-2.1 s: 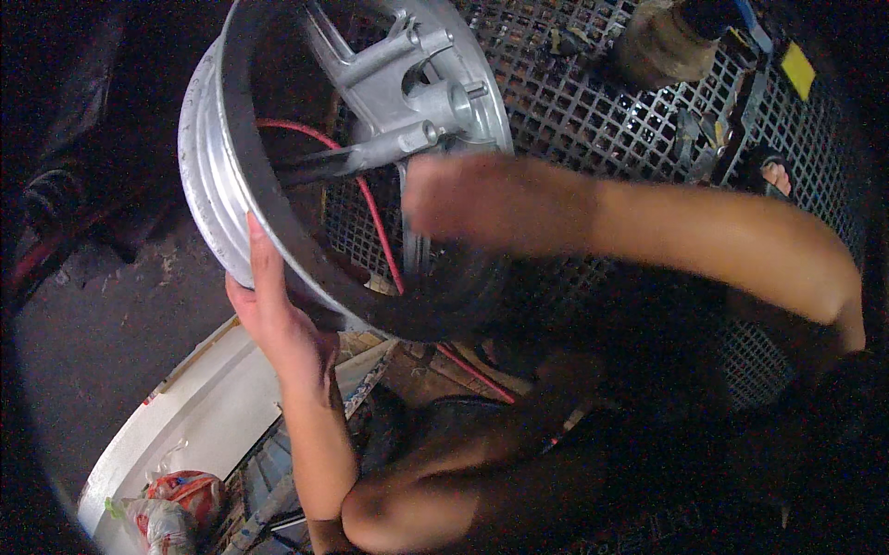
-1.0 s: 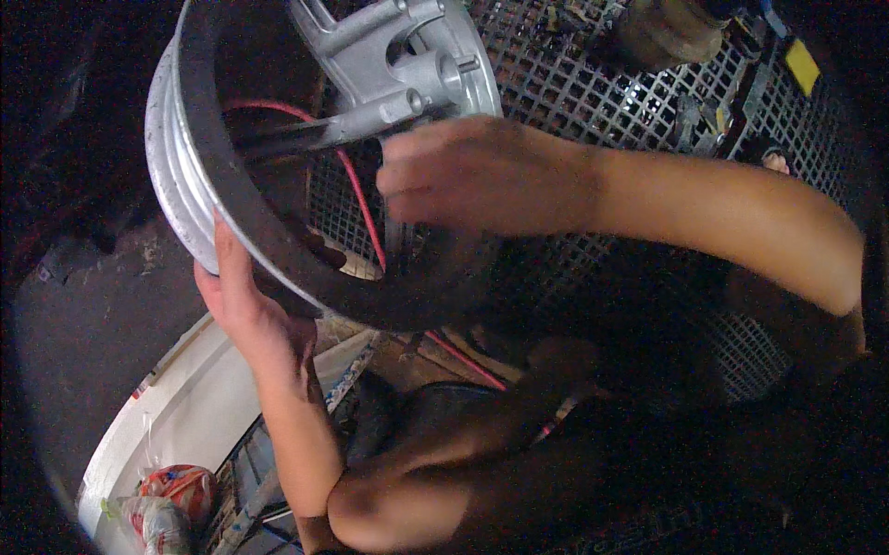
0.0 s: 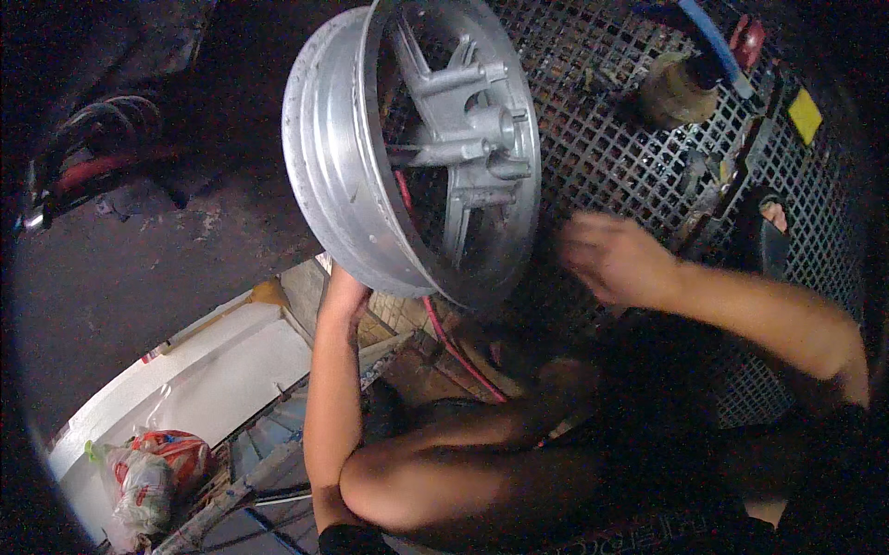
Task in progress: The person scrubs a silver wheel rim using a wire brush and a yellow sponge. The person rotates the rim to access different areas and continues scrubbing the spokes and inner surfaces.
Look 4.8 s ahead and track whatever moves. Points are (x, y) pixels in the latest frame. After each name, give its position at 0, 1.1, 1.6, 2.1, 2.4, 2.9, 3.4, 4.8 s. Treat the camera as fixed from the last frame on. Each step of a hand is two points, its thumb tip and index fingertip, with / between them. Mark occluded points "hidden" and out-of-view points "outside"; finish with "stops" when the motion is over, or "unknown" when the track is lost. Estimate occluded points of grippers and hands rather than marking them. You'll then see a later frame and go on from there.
silver wheel rim: (413, 153) (428, 133) (447, 161) (462, 186) (476, 211) (480, 225) (482, 220) (473, 209)
small gray abrasive piece: hidden (565, 204) (580, 190) (567, 233) (545, 303) (550, 304) (547, 295) (533, 276)
left hand: (335, 216)/(363, 202) (458, 192)/(455, 208) (434, 196)/(488, 217) (349, 176)/(371, 173) (394, 259)/(403, 241) (428, 320)/(442, 295) (423, 319)/(441, 302) (407, 275)/(409, 253)
right hand: (580, 273)/(563, 256) (570, 210)/(566, 201) (586, 195)/(583, 185) (572, 241)/(563, 235) (550, 315)/(553, 298) (559, 302)/(567, 301) (548, 289)/(559, 286) (572, 302)/(543, 291)

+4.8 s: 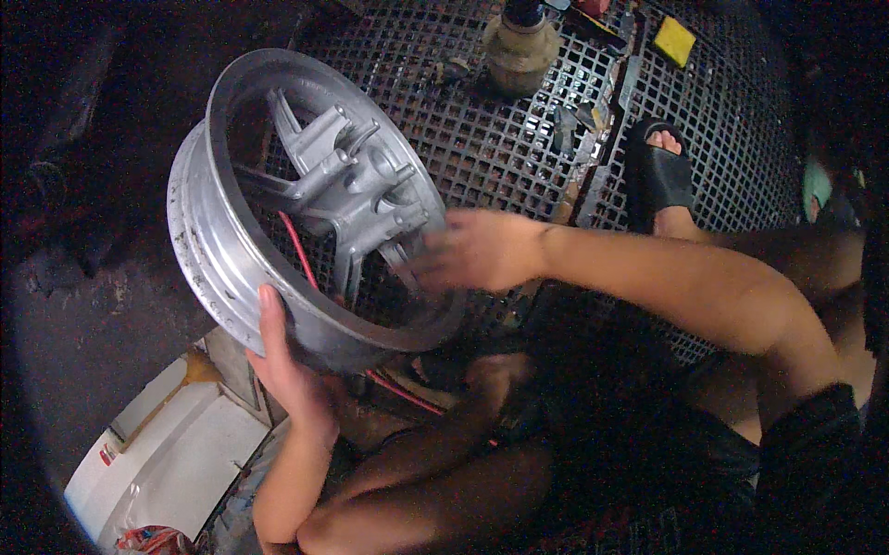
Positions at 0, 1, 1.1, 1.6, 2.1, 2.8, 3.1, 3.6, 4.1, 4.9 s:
silver wheel rim: (317, 212) (283, 206) (281, 212) (279, 202) (273, 190) (269, 171) (276, 212) (278, 228) (278, 231) (286, 231)
small gray abrasive piece: (414, 275) (431, 194) (421, 196) (391, 204) (374, 186) (460, 153) (458, 183) (412, 188) (398, 205) (419, 159)
left hand: (260, 290)/(272, 274) (250, 290)/(266, 270) (250, 285)/(263, 268) (235, 242)/(216, 223) (233, 228)/(204, 188) (209, 251)/(217, 238) (188, 219)/(190, 208) (221, 272)/(212, 254) (251, 246)/(236, 220) (213, 278)/(202, 257)
right hand: (464, 290)/(430, 287) (438, 198)/(439, 187) (427, 200)/(426, 190) (395, 209)/(407, 196) (383, 181)/(391, 172) (462, 154)/(472, 154) (460, 190)/(464, 186) (418, 189)/(422, 182) (403, 195)/(401, 188) (424, 167)/(399, 170)

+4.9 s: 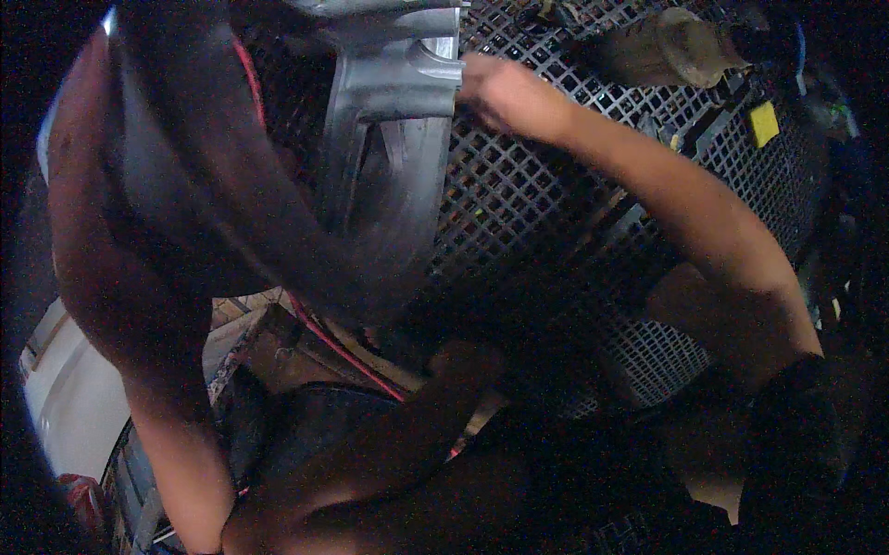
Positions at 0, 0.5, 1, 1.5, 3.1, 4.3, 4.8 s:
silver wheel rim: (271, 118) (254, 104) (256, 124) (265, 77) (240, 133) hidden hidden
small gray abrasive piece: (476, 90) (506, 67) (484, 110) (484, 114) hidden hidden hidden
pump bottle with blue handle: (678, 49) (678, 49) (678, 49) (678, 49) (850, 229) (753, 301) (756, 296)
left hand: (127, 177)/(126, 135) (168, 265)/(183, 233) (61, 207)/(66, 173) (72, 249)/(74, 312) (57, 151)/(100, 196) (734, 208)/(725, 182) (734, 140)/(745, 129)
right hand: (475, 102)/(444, 92) (520, 57)/(505, 57) (490, 108)/(487, 106) (491, 119)/(490, 103) unknown

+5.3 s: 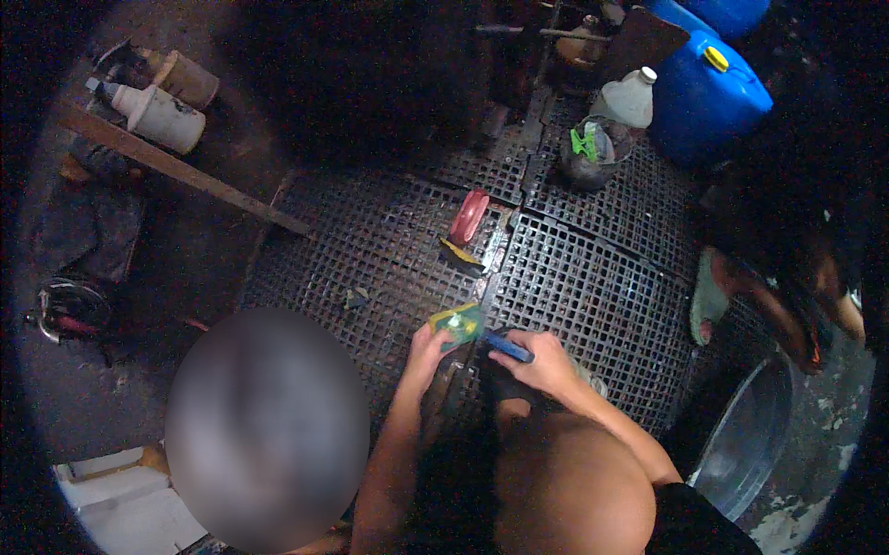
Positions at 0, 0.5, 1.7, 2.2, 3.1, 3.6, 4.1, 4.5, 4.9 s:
silver wheel rim: (208, 414) (208, 414) (208, 414) (208, 414) (260, 445) (261, 441) (259, 421) (247, 432) (249, 430)
pump bottle with blue handle: (563, 382) (555, 385) (581, 315) stops
yellow and green sponge: (457, 323) (469, 329) (416, 288) (196, 384) (289, 472) (365, 424) (336, 412) (341, 452) (336, 428)
left hand: (454, 332)/(460, 318) (460, 326)/(466, 319) (446, 317)/(439, 310) (143, 374)/(171, 367) (246, 464)/(249, 459) (244, 457)/(248, 454) (243, 479)/(259, 465) (259, 486)/(257, 478) (277, 498)/(273, 489)
right hand: (499, 357)/(509, 348) (506, 369)/(516, 357) (657, 302)/(656, 296) (197, 402)/(191, 345) (300, 497)/(290, 482) (382, 426)/(363, 420) (356, 428)/(349, 424) (371, 441)/(356, 441) (361, 440)/(358, 433)

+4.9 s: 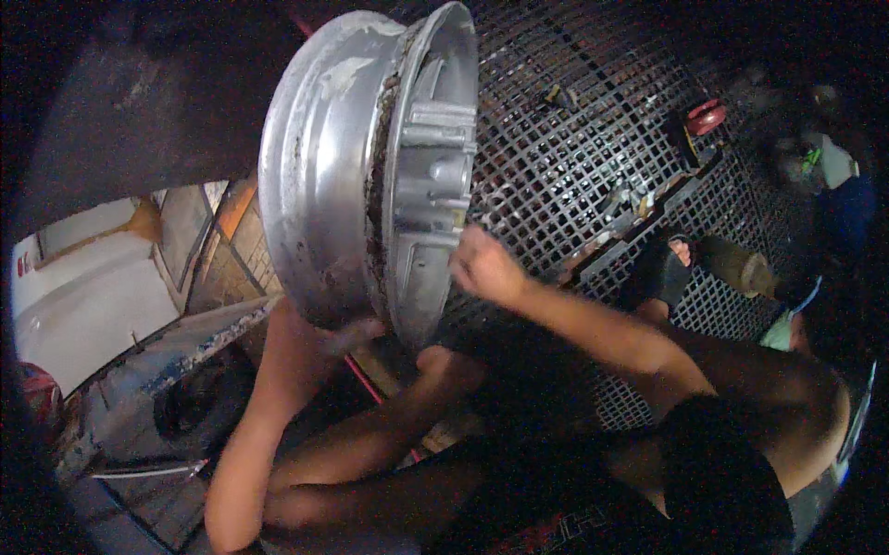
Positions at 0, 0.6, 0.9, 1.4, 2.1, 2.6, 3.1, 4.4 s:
silver wheel rim: (369, 173) (356, 215) (347, 202) (349, 177) (348, 172) (359, 163) (358, 163) (394, 136)
yellow and green sponge: (460, 225) (446, 261) (430, 273) (448, 182) (414, 225) (403, 197) (445, 231) (436, 169)
left hand: (371, 299)/(360, 282) (255, 214)/(288, 225) (299, 349)/(293, 326) (272, 279)/(280, 270) (270, 129)/(278, 139) (275, 114)/(287, 127) (275, 113)/(285, 120) (299, 70)/(311, 72)
right hand: (479, 254)/(479, 244) (471, 270)/(463, 258) (458, 294)/(452, 281) (454, 211)/(453, 195) (421, 251)/(418, 232) (431, 240)/(415, 219) (473, 250)/(438, 240) (425, 214)/(420, 196)

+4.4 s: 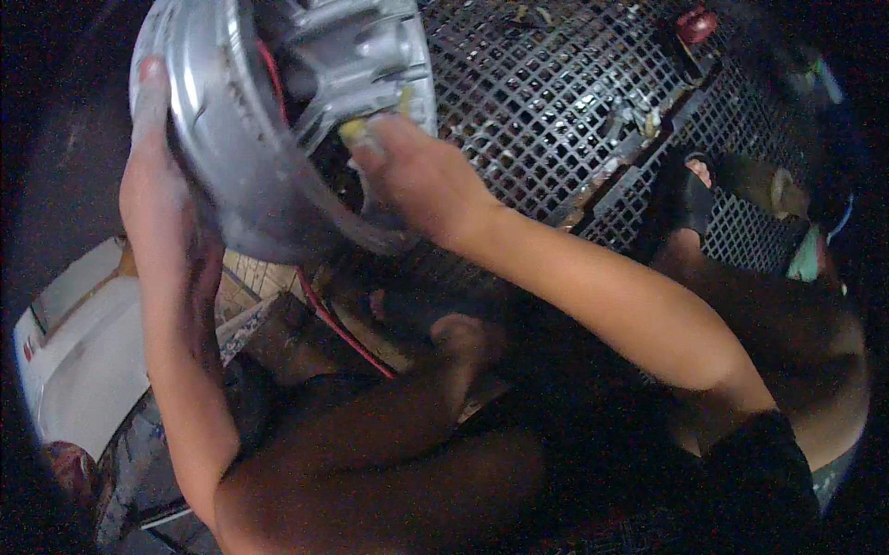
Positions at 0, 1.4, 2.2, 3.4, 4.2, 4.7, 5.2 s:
silver wheel rim: (289, 97) (260, 109) (291, 107) outside (327, 35) (324, 43) (322, 40)
yellow and green sponge: (369, 128) (384, 173) (350, 224) (544, 104) (410, 130) (456, 148) (341, 142)
left hand: (156, 69)/(191, 68) (287, 273)/(280, 258) (272, 256)/(292, 233) outside/(250, 21) (206, 9)/(198, 39) (196, 45)/(188, 65) (205, 54)/(199, 64)
right hand: (370, 183)/(360, 165) (417, 183)/(394, 167) (412, 251)/(377, 239) (567, 106)/(560, 89) (425, 161)/(406, 131) (449, 170)/(430, 157) (389, 200)/(362, 189)

